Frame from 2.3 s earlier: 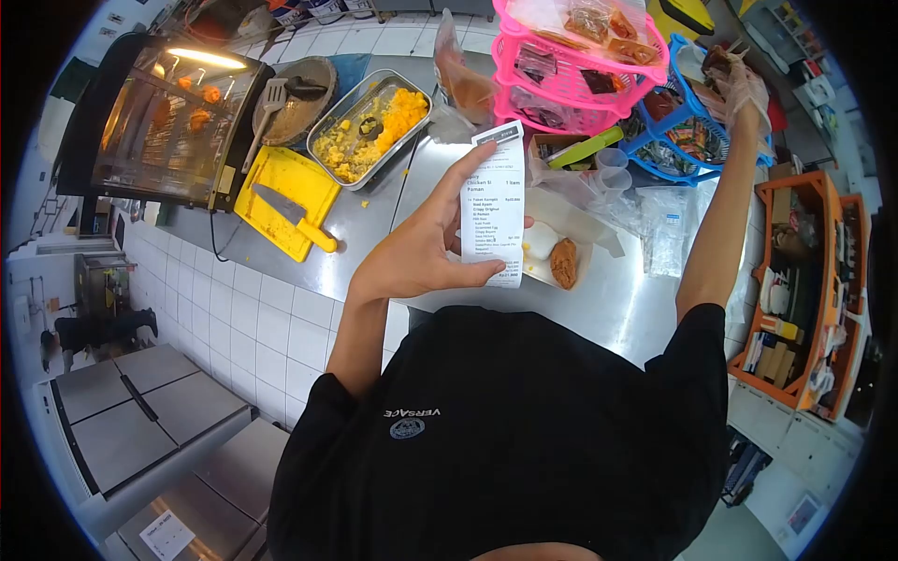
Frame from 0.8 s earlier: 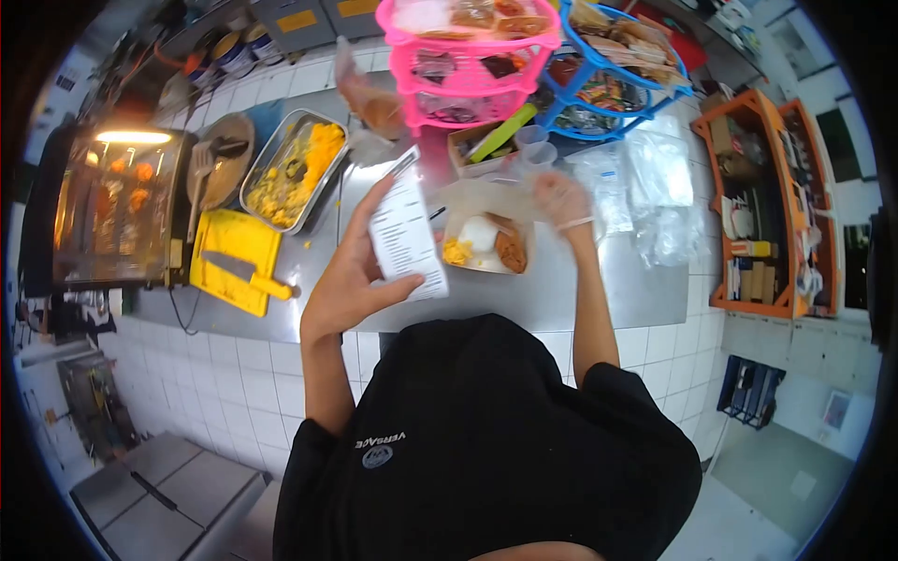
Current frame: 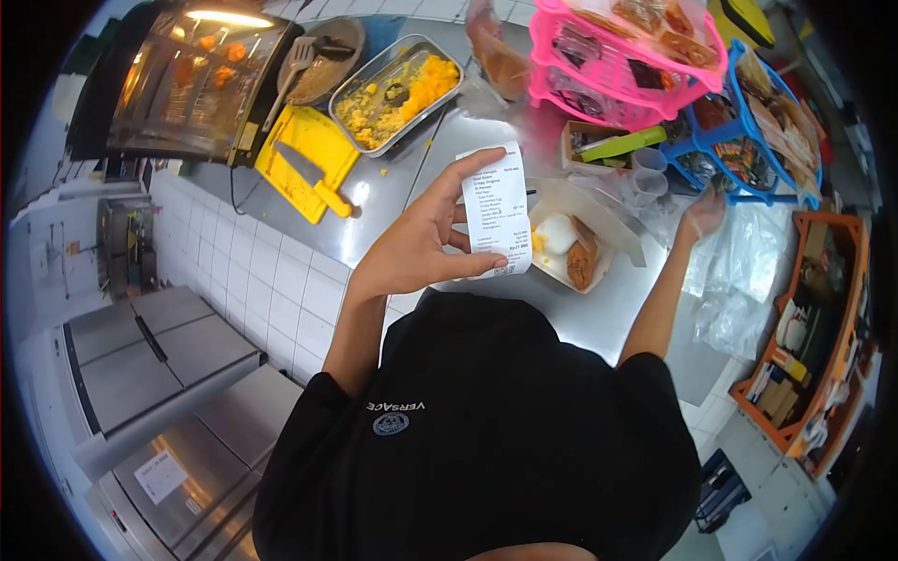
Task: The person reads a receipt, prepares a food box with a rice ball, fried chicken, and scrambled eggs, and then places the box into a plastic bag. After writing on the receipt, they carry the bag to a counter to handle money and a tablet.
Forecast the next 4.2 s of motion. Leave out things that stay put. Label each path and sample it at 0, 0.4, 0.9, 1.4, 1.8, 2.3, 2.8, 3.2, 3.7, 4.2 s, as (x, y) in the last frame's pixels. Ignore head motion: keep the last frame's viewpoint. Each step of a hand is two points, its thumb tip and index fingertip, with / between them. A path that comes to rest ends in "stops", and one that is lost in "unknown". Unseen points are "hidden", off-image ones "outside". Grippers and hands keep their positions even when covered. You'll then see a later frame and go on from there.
white paper receipt: (497, 208) (514, 266) (478, 237) (418, 199) (418, 199) (418, 199) (427, 200) (382, 201) (384, 207) (396, 235)
black pen: (521, 192) (521, 192) (521, 192) (521, 192) (515, 199) (554, 176) (516, 223) (488, 211) (502, 227) (512, 267)
clear disposable plastic glove: (704, 213) (583, 260) (576, 256) (478, 232) (417, 168) (378, 179) stops
left hand: (504, 264)/(502, 153) (493, 256)/(510, 187) (493, 239)/(497, 210) (443, 210)/(441, 210) (378, 172)/(375, 167) (389, 190)/(384, 166) (471, 186)/(480, 177) (426, 160)/(440, 162) (430, 180)/(435, 180) (420, 163)/(411, 172)
right hand: (710, 186)/(713, 185) (571, 252)/(580, 243) (559, 253)/(563, 255) (442, 236)/(461, 208) (491, 197)/(493, 192) (514, 176)/(516, 175) (472, 219)/(500, 217) (435, 218)/(458, 205) (457, 210)/(470, 207) (485, 246)/(483, 260)

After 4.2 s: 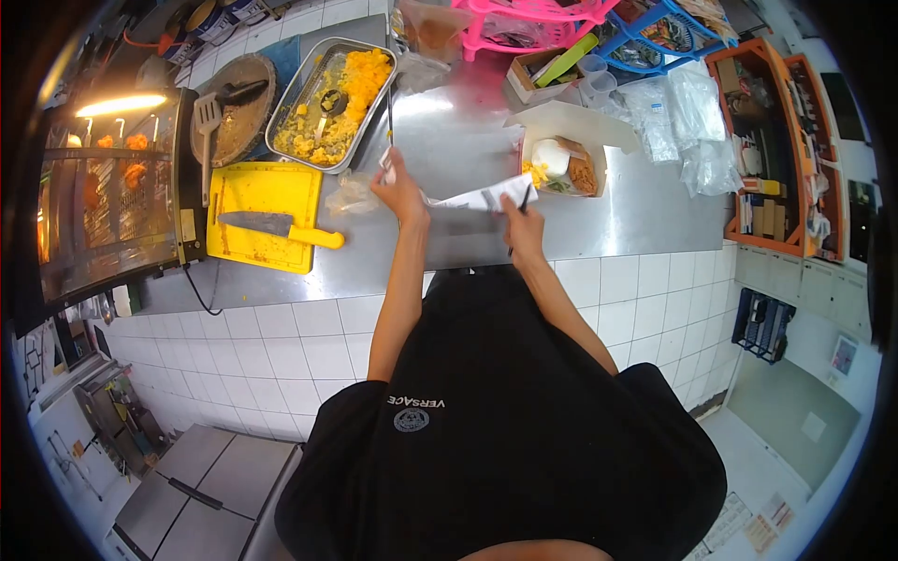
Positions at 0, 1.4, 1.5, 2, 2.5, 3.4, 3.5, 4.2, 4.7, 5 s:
white paper receipt: (460, 199) (455, 186) (453, 179) (450, 188) (451, 187) (452, 186) (453, 186) (454, 187) (455, 188) (451, 180)
black pen: (522, 210) (530, 253) (542, 226) (483, 170) (483, 169) (491, 180) (491, 181) (492, 188) (494, 190) (485, 179)
left hand: (403, 147)/(389, 165) (465, 192)/(450, 161) (468, 195)/(449, 159) (465, 203)/(442, 152) (463, 208)/(446, 151) (464, 211)/(446, 150) (464, 212)/(446, 150) (464, 214)/(446, 150) (465, 214)/(446, 150) (454, 203)/(434, 138)
right hand: (505, 195)/(508, 209) (511, 241)/(526, 237) (524, 223)/(536, 223) (462, 171)/(460, 169) (460, 174)/(462, 171) (467, 182)/(469, 179) (467, 184)/(469, 181) (469, 191)/(471, 188) (473, 193)/(476, 192) (488, 187)/(502, 188)

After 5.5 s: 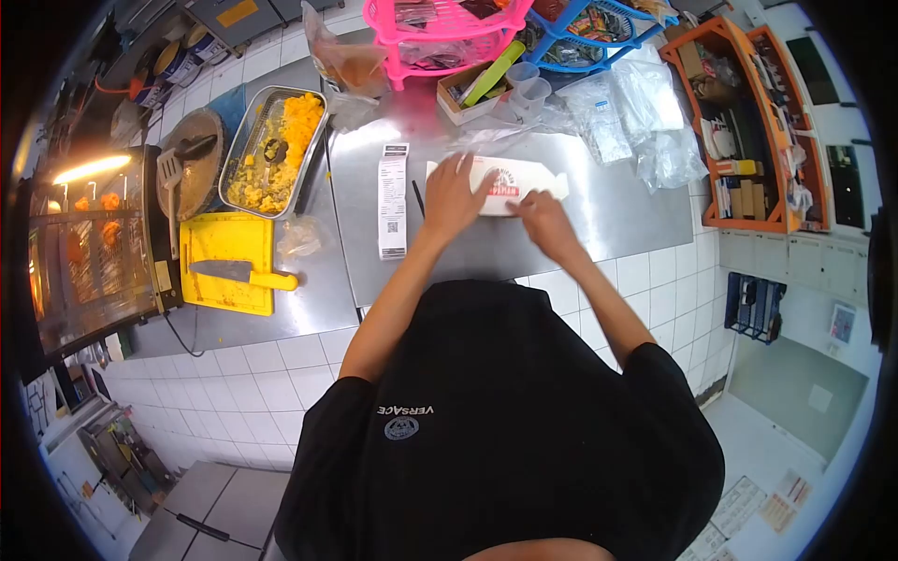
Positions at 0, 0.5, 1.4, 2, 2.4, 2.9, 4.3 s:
white and red cardboard food box: (502, 187) (511, 205) (515, 194) (519, 194) (509, 195) (518, 191) (523, 193)
left hand: (487, 182)/(465, 149) (527, 235)/(515, 191) (525, 208)/(507, 198) (498, 180)/(489, 189) (487, 197)/(476, 192) (515, 227)/(519, 191) (643, 134)/(631, 120)
right hand: (523, 215)/(512, 207) (549, 245)/(548, 238) (568, 189)/(576, 168) (567, 167)/(561, 182) (562, 179)/(555, 182) (548, 215)/(538, 187) (654, 122)/(649, 113)

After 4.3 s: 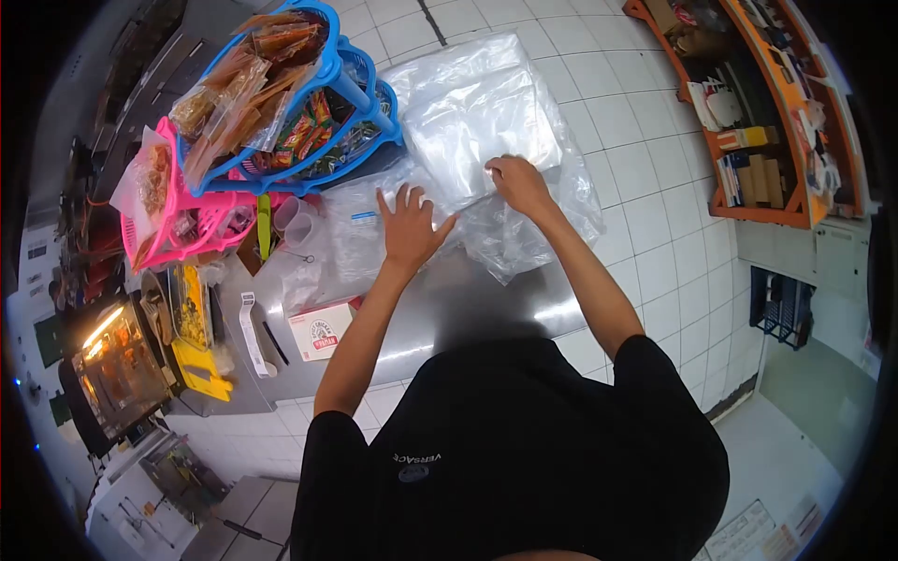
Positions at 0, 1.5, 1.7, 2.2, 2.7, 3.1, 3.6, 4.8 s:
clear plastic carrier bag: (484, 147) (556, 212) (558, 238) (367, 298) (371, 368) (354, 362) (325, 366) (385, 389)
left hand: (454, 218)/(431, 206) (467, 178)/(487, 164) (473, 273)/(472, 248) (330, 368)/(338, 371) (337, 415)/(335, 401) (291, 417)/(292, 412) (252, 425)/(246, 425) (317, 431)/(317, 427)
right hand: (492, 178)/(486, 165) (609, 125)/(587, 151) (593, 126)/(587, 143) (359, 379)/(362, 361) (331, 407)/(343, 411) (347, 391)/(354, 395) (370, 391)/(376, 381) (400, 418)/(388, 387)

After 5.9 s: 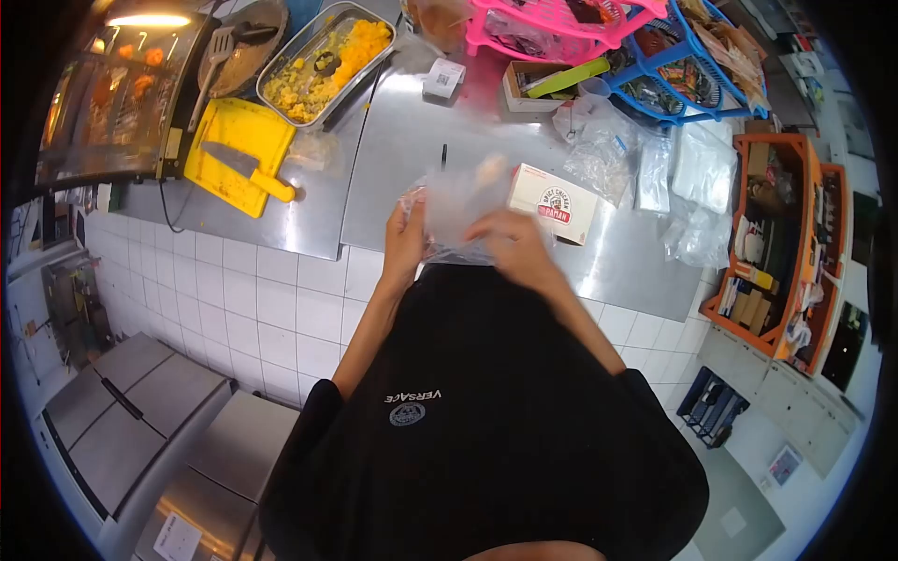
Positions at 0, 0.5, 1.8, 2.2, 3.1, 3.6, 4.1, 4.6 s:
white and red cardboard food box: (553, 203) (553, 203) (547, 170) (558, 180) (560, 183) (564, 184) (563, 179) (555, 166)
clear plastic carrier bag: (452, 241) (455, 251) (480, 238) (492, 234) (492, 234) (492, 234) (492, 234) (472, 224)
left hand: (421, 202)/(432, 199) (402, 227)/(380, 205) (416, 237)/(427, 210) (530, 182)/(539, 145) (537, 199)/(535, 152) (524, 197)/(545, 166) (521, 196)/(544, 175) (439, 209)/(405, 173)
right hand: (495, 226)/(483, 225) (470, 270)/(477, 274) (531, 204)/(564, 172) (582, 206)/(581, 210) (594, 192)/(587, 206) (570, 216)/(582, 186) (566, 224)/(575, 194) (551, 197)/(574, 167)

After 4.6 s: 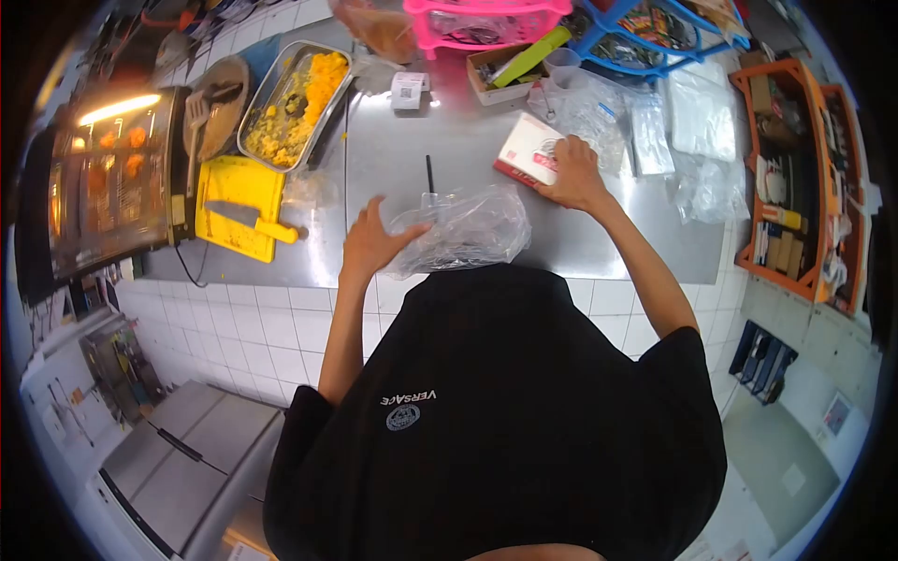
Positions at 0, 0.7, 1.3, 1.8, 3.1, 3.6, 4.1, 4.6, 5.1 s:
white paper receipt: (408, 90) (408, 90) (408, 90) (408, 90) (408, 90) (408, 90) (441, 137) (472, 155) (470, 156)
white and red cardboard food box: (537, 153) (433, 179) (491, 212) (487, 214) (482, 212) (471, 219) stops
clear plastic carrier bag: (463, 231) (454, 247) (485, 228) (469, 225) (493, 224) (473, 223) (475, 231) stops
left hand: (425, 225)/(388, 196) (400, 216)/(425, 211) (464, 228)/(463, 197) (405, 204)/(397, 187) (457, 245)/(459, 233) (460, 246)/(466, 237) (405, 139)/(416, 128) (366, 149)/(407, 156) (417, 187)/(397, 140)
right hand: (541, 185)/(558, 148) (447, 228)/(463, 184) (499, 243)/(511, 203) (490, 247)/(504, 215) (540, 245)/(537, 226) (423, 99)/(438, 115) (407, 157)/(407, 139) (441, 114)/(449, 104) (465, 117)/(451, 108)

